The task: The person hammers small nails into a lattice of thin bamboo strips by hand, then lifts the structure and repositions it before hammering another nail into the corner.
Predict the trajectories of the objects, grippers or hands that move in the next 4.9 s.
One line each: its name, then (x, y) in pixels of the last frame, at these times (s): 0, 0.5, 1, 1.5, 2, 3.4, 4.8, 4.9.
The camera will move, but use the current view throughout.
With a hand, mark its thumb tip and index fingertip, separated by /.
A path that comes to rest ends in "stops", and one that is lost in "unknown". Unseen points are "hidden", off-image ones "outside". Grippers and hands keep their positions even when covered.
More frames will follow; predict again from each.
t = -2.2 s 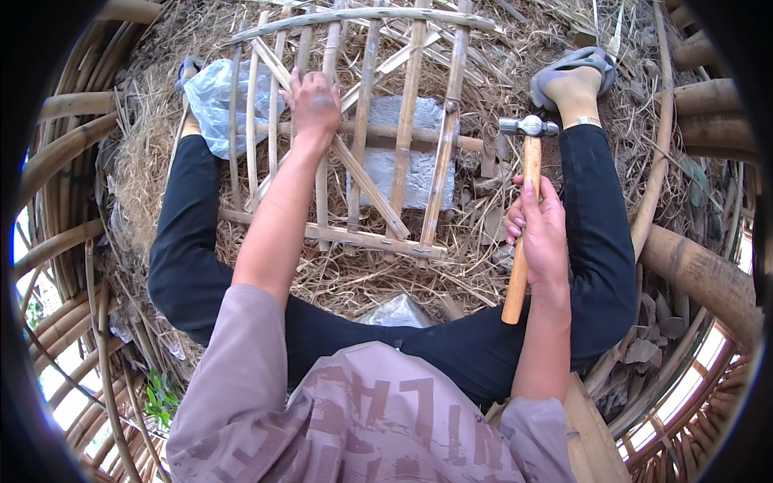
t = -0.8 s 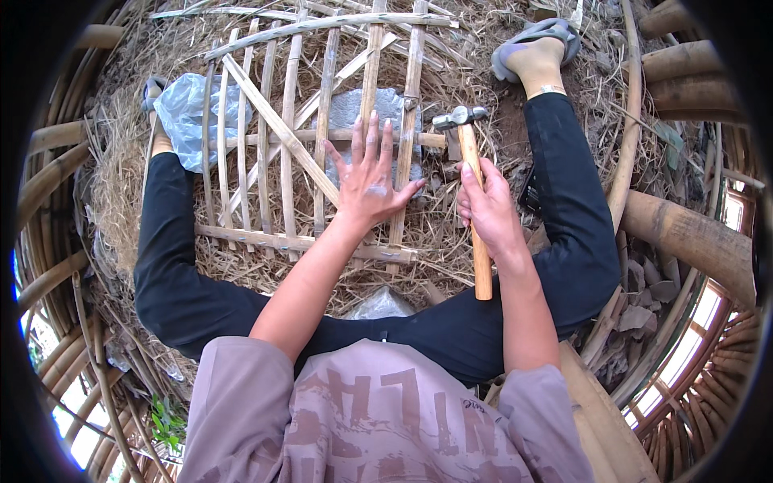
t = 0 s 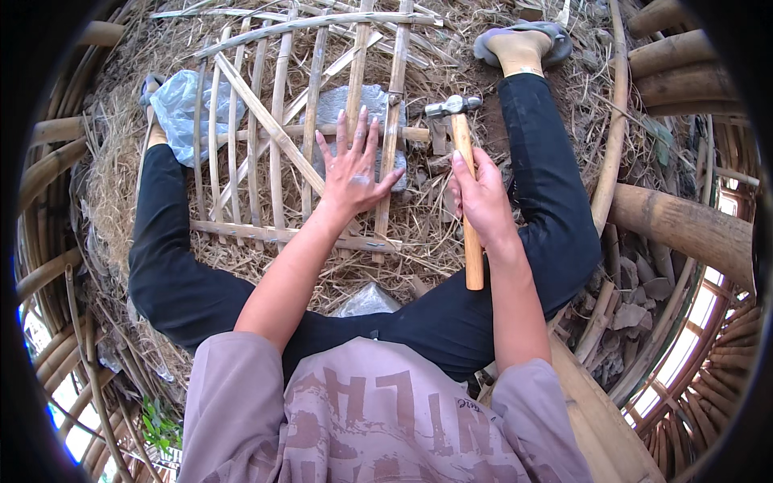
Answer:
ball-peen hammer with wooden handle: (466, 181) (441, 155) (443, 170) (446, 176) (443, 175) (441, 190) (434, 178) (424, 183)
left hand: (395, 168)/(368, 118) (243, 147)/(233, 161) (237, 147)/(231, 163) (233, 148)/(233, 158) (372, 158)/(333, 115) (394, 170)/(348, 123) stops
right hand: (452, 155)/(447, 160) (429, 129)/(436, 134) (430, 153)/(432, 150) (430, 154)/(431, 154) (434, 151)/(433, 157) (430, 169)/(427, 178) (416, 180)/(427, 178) (415, 181)/(426, 178)

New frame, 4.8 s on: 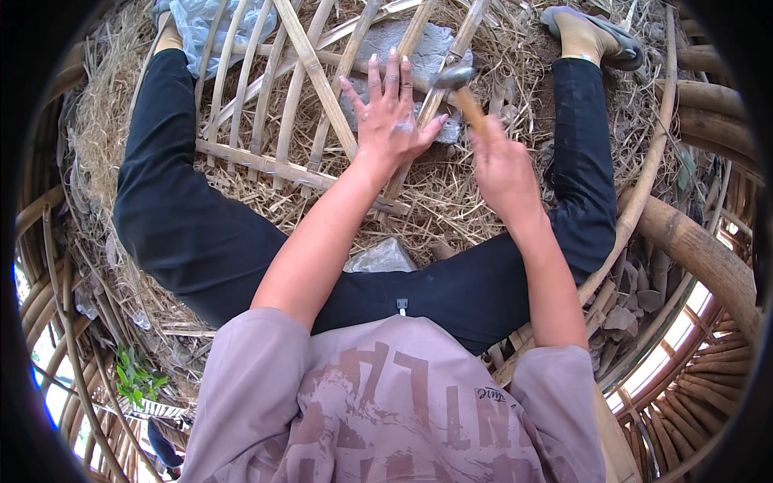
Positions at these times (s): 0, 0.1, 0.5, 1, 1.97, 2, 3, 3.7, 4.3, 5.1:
ball-peen hammer with wooden handle: (489, 136) (475, 140) (504, 126) (487, 144) (500, 129) (497, 130) (489, 139) (482, 137) (505, 120) (501, 123)
right hand: (470, 135)/(481, 135) (467, 135)/(478, 135) (485, 121)/(495, 119) (475, 139)/(485, 132) (483, 126)/(495, 121) (480, 129)/(493, 125) (476, 137)/(487, 130) (470, 136)/(481, 132) (481, 112)/(496, 98) (485, 121)/(488, 110)

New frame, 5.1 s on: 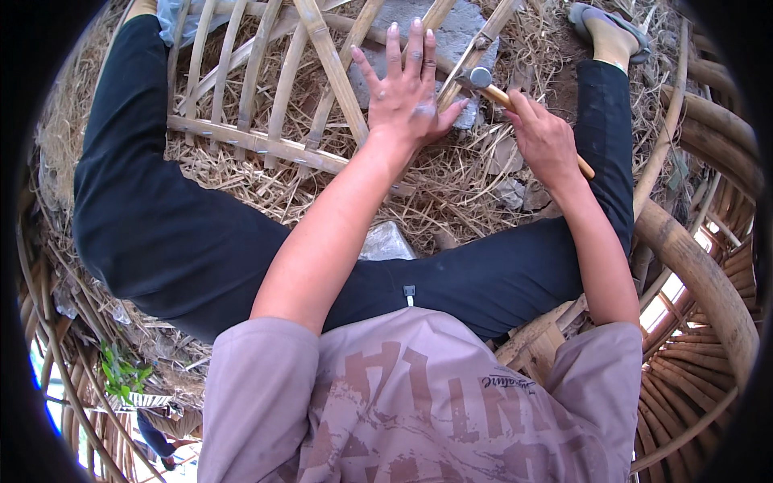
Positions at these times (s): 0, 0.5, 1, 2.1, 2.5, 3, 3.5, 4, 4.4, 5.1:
ball-peen hammer with wooden handle: (527, 117) (528, 120) (525, 121) (521, 129) (565, 98) (619, 127) (658, 150) (664, 147) (671, 153) hidden
bamboo strip lattice: (328, 23) (328, 23) (329, 23) (338, 25) (341, 26) (349, 26) (324, 23) (334, 14) (334, 34) hidden
right hand: (510, 111)/(515, 101) (508, 113)/(513, 95) (504, 118)/(508, 96) (502, 120)/(506, 102) (545, 83)/(550, 81) (640, 83)/(623, 76) (688, 110)/(676, 101) (699, 110)/(689, 107) (710, 130)/(702, 120) unknown

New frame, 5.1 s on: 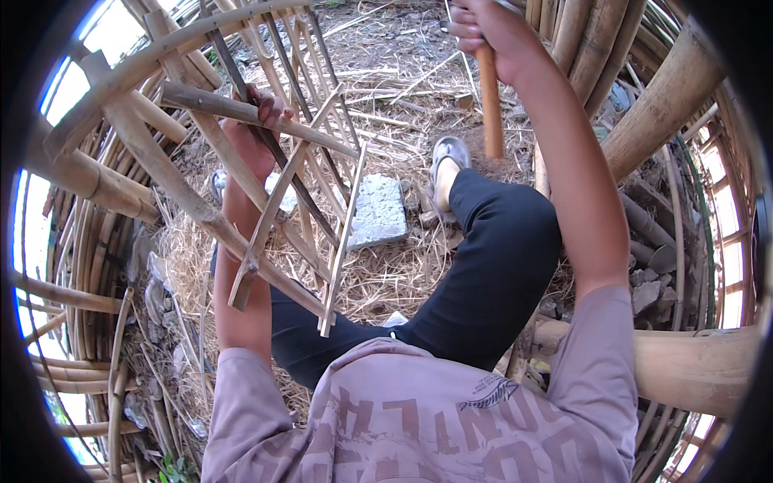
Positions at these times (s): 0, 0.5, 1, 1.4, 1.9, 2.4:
ball-peen hammer with wooden handle: (484, 54) (424, 19) (433, 30) (447, 43) (446, 71) (454, 66)
bamboo strip lattice: (272, 151) (273, 92) (298, 73) (330, 63) (356, 80) (355, 83)
left hand: (230, 96)/(250, 94) (212, 33)/(229, 38) (251, 11)/(260, 19) (208, 89)/(232, 83) (269, 106)/(270, 110) (301, 89)/(287, 81)
right hand: outside/(446, 3) outside/(405, 6) outside/(421, 4) (441, 14)/(449, 23) (426, 43)/(445, 54) (436, 43)/(456, 53)

